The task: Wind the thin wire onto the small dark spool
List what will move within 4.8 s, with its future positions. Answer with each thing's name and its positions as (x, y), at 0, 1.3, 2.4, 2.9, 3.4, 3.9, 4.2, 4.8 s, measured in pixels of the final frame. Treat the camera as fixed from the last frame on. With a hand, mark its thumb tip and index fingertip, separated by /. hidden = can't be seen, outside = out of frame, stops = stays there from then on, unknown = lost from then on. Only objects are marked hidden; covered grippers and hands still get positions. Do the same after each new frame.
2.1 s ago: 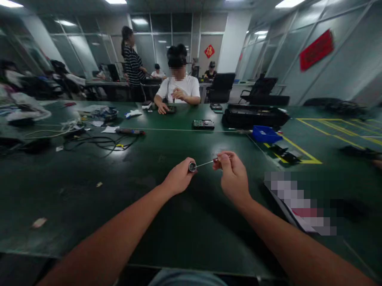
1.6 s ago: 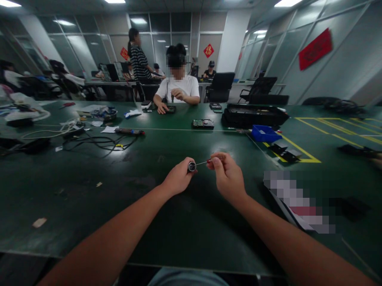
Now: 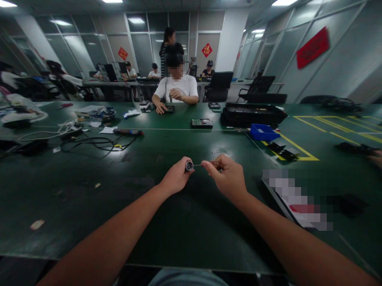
small dark cylindrical spool with silver rim: (189, 166) (189, 165) (189, 168) (187, 165) (187, 166) (189, 167) (193, 171) (195, 171)
thin metal tool with red handle: (207, 164) (209, 159) (210, 164) (199, 181) (200, 183) (207, 170) stops
left hand: (193, 170)/(192, 166) (193, 169)/(192, 166) (189, 170)/(192, 169) (188, 169)/(189, 165) (188, 169)/(190, 166) (189, 171)/(193, 167) (195, 175)/(199, 171) (194, 176)/(201, 170)
right hand: (204, 162)/(213, 170) (218, 153)/(213, 155) (211, 157)/(210, 159) (196, 183)/(195, 183) (200, 189)/(196, 187) (199, 172)/(196, 169) (199, 172)/(193, 172) (197, 173)/(198, 168)

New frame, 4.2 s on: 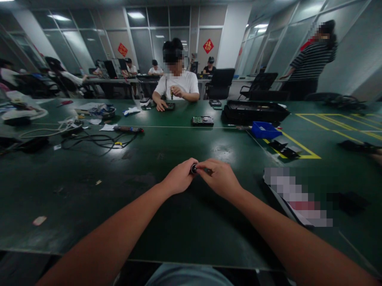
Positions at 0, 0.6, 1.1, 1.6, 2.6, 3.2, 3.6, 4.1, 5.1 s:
small dark cylindrical spool with silver rim: (194, 168) (195, 169) (195, 170) (196, 175) (186, 160) (188, 161) stops
thin metal tool with red handle: (208, 170) (207, 167) (208, 167) (208, 165) (205, 160) (206, 163) (204, 162) (206, 161) (206, 166)
left hand: (196, 173)/(200, 169) (195, 173)/(202, 168) (197, 174)/(202, 169) (198, 178)/(200, 176) (192, 164)/(191, 160) (193, 165)/(192, 162) stops
right hand: (200, 169)/(194, 169) (198, 170)/(199, 166) (198, 170)/(201, 166) (198, 173)/(201, 172) (212, 160)/(209, 152) (204, 162)/(213, 168) (205, 166)/(202, 161) (210, 159)/(207, 157) (201, 166)/(211, 171)

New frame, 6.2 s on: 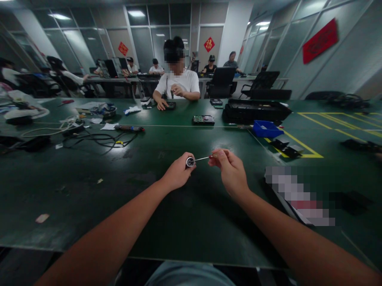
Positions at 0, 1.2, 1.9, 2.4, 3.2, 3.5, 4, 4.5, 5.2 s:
right hand: (219, 150)/(213, 152) (203, 162)/(213, 171) (205, 164)/(204, 160) (217, 152)/(214, 151) (219, 150)/(215, 151) (208, 157)/(213, 161) (209, 161)/(206, 162) (223, 146)/(216, 152) (207, 157)/(212, 163)

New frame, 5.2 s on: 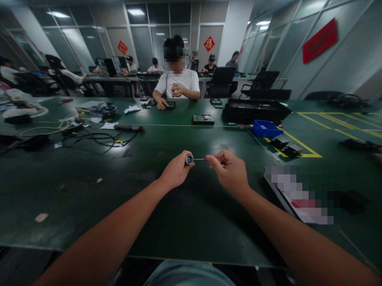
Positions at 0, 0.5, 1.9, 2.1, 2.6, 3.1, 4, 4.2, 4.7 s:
right hand: (207, 156)/(212, 162) (211, 158)/(208, 154) (208, 161)/(205, 160) (212, 156)/(209, 152) (221, 147)/(216, 150) (215, 151)/(211, 152) (208, 160)/(204, 159) (211, 155)/(209, 151) (221, 146)/(216, 149)

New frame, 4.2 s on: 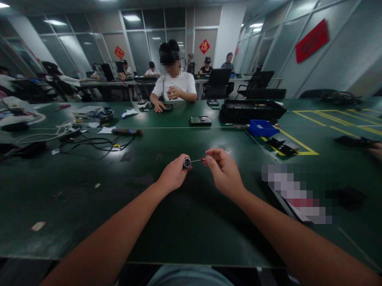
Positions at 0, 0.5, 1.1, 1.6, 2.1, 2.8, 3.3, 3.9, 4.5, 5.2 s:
small dark cylindrical spool with silver rim: (187, 163) (186, 162) (188, 164) (188, 167) (187, 167) (183, 163) (186, 163) (192, 167) (192, 169) (189, 165)
thin metal tool with red handle: (204, 160) (209, 156) (204, 159) (204, 161) (210, 161) (196, 173) (202, 168) (204, 165) (205, 166) (211, 160)
left hand: (190, 167)/(190, 163) (188, 166)/(188, 163) (187, 168)/(190, 164) (188, 169)/(191, 165) (187, 169)/(189, 167) (184, 166)/(184, 164) (186, 167)/(188, 164) (193, 171)/(197, 167) (194, 172)/(198, 168) (193, 169)/(193, 165)
right hand: (207, 157)/(205, 153) (217, 147)/(212, 151) (207, 157)/(204, 157) (208, 157)/(205, 157) (209, 155)/(209, 158) (191, 176)/(191, 174) (194, 169)/(193, 170) (195, 167)/(195, 165) (196, 165)/(197, 166) (204, 157)/(200, 154)

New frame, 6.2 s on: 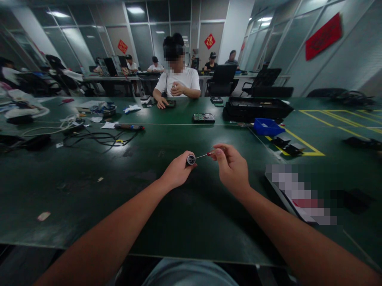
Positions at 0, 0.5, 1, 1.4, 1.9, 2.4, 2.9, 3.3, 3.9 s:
thin metal tool with red handle: (209, 154) (208, 160) (207, 159) (206, 160) (211, 154) (212, 154) (205, 157) (206, 161) (204, 161)
right hand: (217, 150)/(213, 146) (210, 155)/(221, 167) (209, 161)/(207, 158) (210, 160)/(206, 152) (218, 147)/(214, 150) (219, 147)/(215, 148) (208, 156)/(208, 156) (205, 158)/(218, 172) (206, 163)/(202, 162)

